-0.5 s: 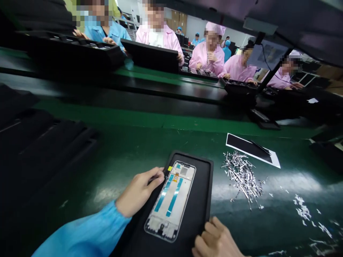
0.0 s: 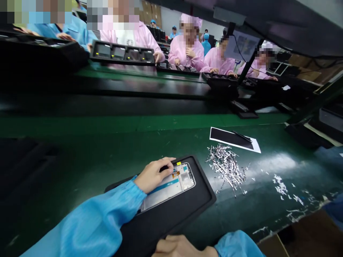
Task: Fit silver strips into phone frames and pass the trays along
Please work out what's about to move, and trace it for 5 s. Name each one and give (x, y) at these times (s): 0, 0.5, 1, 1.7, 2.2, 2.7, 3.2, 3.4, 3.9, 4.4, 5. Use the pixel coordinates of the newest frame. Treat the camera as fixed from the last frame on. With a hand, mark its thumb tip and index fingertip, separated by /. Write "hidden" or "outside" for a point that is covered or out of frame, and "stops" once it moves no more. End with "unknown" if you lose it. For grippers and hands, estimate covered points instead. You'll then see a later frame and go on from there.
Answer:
black foam tray: (163, 203) (166, 218) (165, 213) stops
phone frame with blue tape strips: (163, 188) (167, 209) stops
left hand: (174, 169)/(171, 173) (177, 184)/(176, 192) (182, 183)/(183, 190) (183, 180)/(183, 189) (183, 181)/(183, 189) (182, 181)/(183, 189) (181, 182)/(184, 189) (181, 181)/(184, 189) (180, 185)/(184, 187) (178, 181)/(180, 191) (174, 187)/(172, 181)
right hand: outside (224, 202)/(216, 195) (206, 185)/(200, 187) (193, 207)/(187, 201) (193, 208)/(184, 200) (193, 208)/(184, 199) (193, 208)/(184, 197) (193, 207)/(184, 198) (194, 204)/(184, 197) (193, 205)/(182, 196) (194, 204)/(182, 195)

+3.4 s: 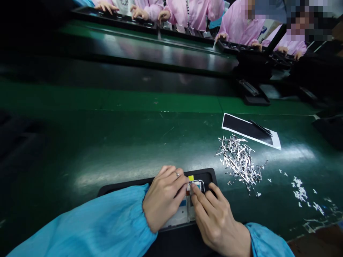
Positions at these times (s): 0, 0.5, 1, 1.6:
left hand: (187, 180)/(190, 187) (186, 186)/(189, 185) (184, 179)/(185, 188) (178, 181)/(176, 174)

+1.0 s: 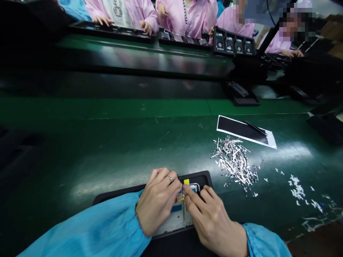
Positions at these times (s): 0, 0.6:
left hand: (178, 183)/(181, 193) (174, 185)/(171, 179)

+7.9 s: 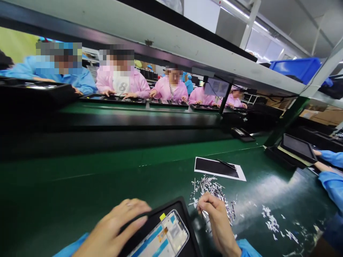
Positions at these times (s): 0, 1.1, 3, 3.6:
black foam tray: (154, 244) outside stops
phone frame with blue tape strips: (158, 244) outside stops
thin silver strip: (198, 208) (191, 206) hidden hidden
left hand: (142, 224)/(149, 216) (194, 208)/(191, 216) (161, 234)/(162, 234) (144, 227)/(147, 235)
right hand: (200, 203)/(200, 211) (188, 221)/(187, 227) (242, 214)/(239, 219) (218, 250)/(210, 234)

